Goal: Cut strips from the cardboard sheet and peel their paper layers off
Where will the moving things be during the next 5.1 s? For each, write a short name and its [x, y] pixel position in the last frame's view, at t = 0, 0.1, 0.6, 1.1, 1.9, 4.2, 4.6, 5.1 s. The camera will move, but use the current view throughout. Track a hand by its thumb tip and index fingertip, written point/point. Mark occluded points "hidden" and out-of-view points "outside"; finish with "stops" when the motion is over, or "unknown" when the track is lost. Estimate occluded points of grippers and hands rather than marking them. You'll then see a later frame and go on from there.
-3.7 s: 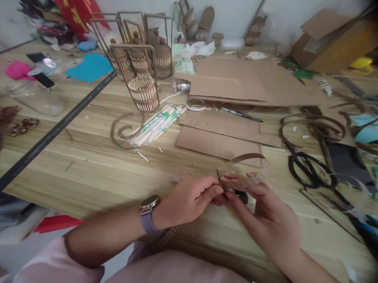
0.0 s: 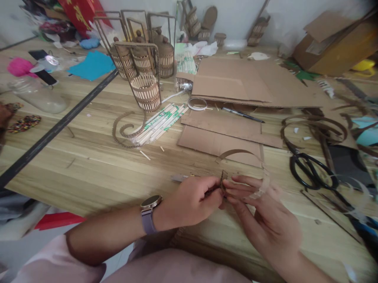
curled brown paper layer: [265, 169] [265, 169] [266, 165] [279, 168] [289, 169] outside [356, 107] [324, 116]
corrugated cardboard strip: [200, 215] [199, 215] [199, 216] [200, 218] [198, 218] [124, 139] stops
left hand: [223, 192]/[223, 202] [222, 192]/[221, 203] [228, 188]/[225, 200] [226, 192]/[225, 206] [225, 192]/[227, 207] [164, 146]/[165, 142] [181, 154]/[181, 148] [191, 147]/[190, 148]
right hand: [231, 196]/[226, 196] [231, 196]/[226, 196] [230, 194]/[227, 192] [237, 193]/[231, 193] [239, 195]/[233, 189] outside/[377, 116] [319, 118]/[318, 117] [242, 149]/[242, 135]

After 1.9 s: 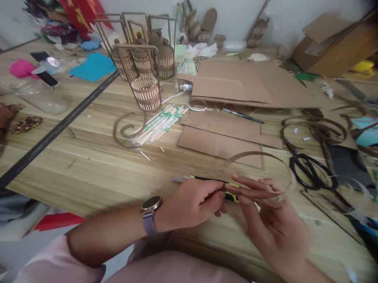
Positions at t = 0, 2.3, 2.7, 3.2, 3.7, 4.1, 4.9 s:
curled brown paper layer: [288, 169] outside [351, 109] [319, 117] stops
corrugated cardboard strip: [198, 219] [124, 139] stops
small rectangular cardboard piece: [221, 124] [221, 124] [221, 124] [222, 124] [224, 134] [224, 136] [221, 137]
cardboard sheet with narrow tab: [220, 145] [220, 145] [220, 145] [220, 148] [219, 160] [221, 165] [219, 162]
left hand: [224, 192]/[226, 207] [164, 147]/[165, 143] [180, 154]/[181, 149] [191, 148]/[190, 149] [185, 163]/[188, 162] [187, 164]/[185, 162] [188, 162]/[187, 156]
right hand: [238, 195]/[232, 190] [377, 117]/[375, 116] [318, 119]/[317, 118] [242, 149]/[241, 135] [249, 158]/[242, 148] [252, 158]/[243, 155] [253, 167]/[245, 159]

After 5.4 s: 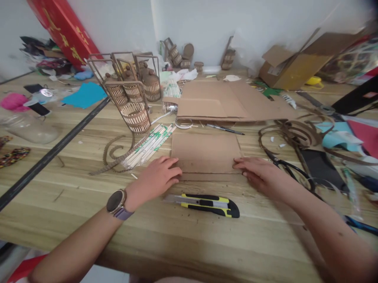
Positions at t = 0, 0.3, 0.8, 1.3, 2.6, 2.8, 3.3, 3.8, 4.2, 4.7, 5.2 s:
left hand: [176, 178]/[178, 176] [175, 175]/[177, 173] [173, 170]/[176, 170] [171, 167]/[176, 163] [174, 168]/[179, 164] [173, 167]/[179, 163] [174, 168]/[179, 164] [174, 169]/[179, 165] [175, 169]/[179, 165] [173, 168]/[179, 165] [172, 167]/[179, 164]

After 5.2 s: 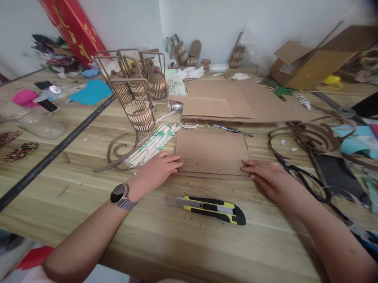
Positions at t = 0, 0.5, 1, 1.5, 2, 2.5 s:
left hand: [175, 168]/[182, 165] [175, 168]/[182, 165] [175, 169]/[182, 165] [175, 169]/[180, 168] [188, 166]/[203, 164] [190, 171]/[204, 164]

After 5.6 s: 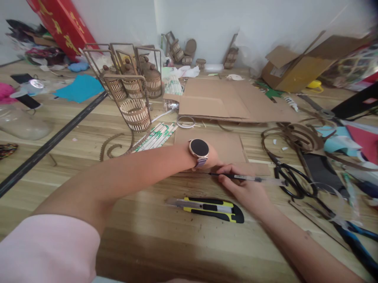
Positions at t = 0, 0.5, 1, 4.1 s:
black pen: [247, 178] [296, 182] [298, 182] [297, 178]
left hand: [193, 168]/[215, 170] [192, 166]/[231, 168] stops
right hand: [219, 174]/[217, 176] [256, 176]/[256, 179] [259, 171]/[256, 173] [264, 174]/[261, 178]

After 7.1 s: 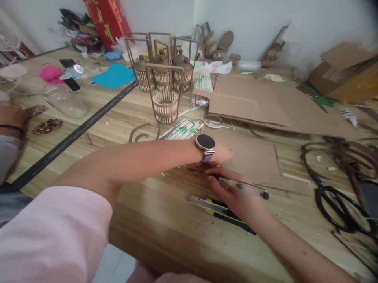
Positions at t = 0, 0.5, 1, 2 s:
black pen: [236, 185] [232, 184] [241, 184] [266, 185]
right hand: [210, 176]/[206, 177] [205, 176]/[200, 176] [212, 176]/[207, 176] [234, 177]/[228, 180]

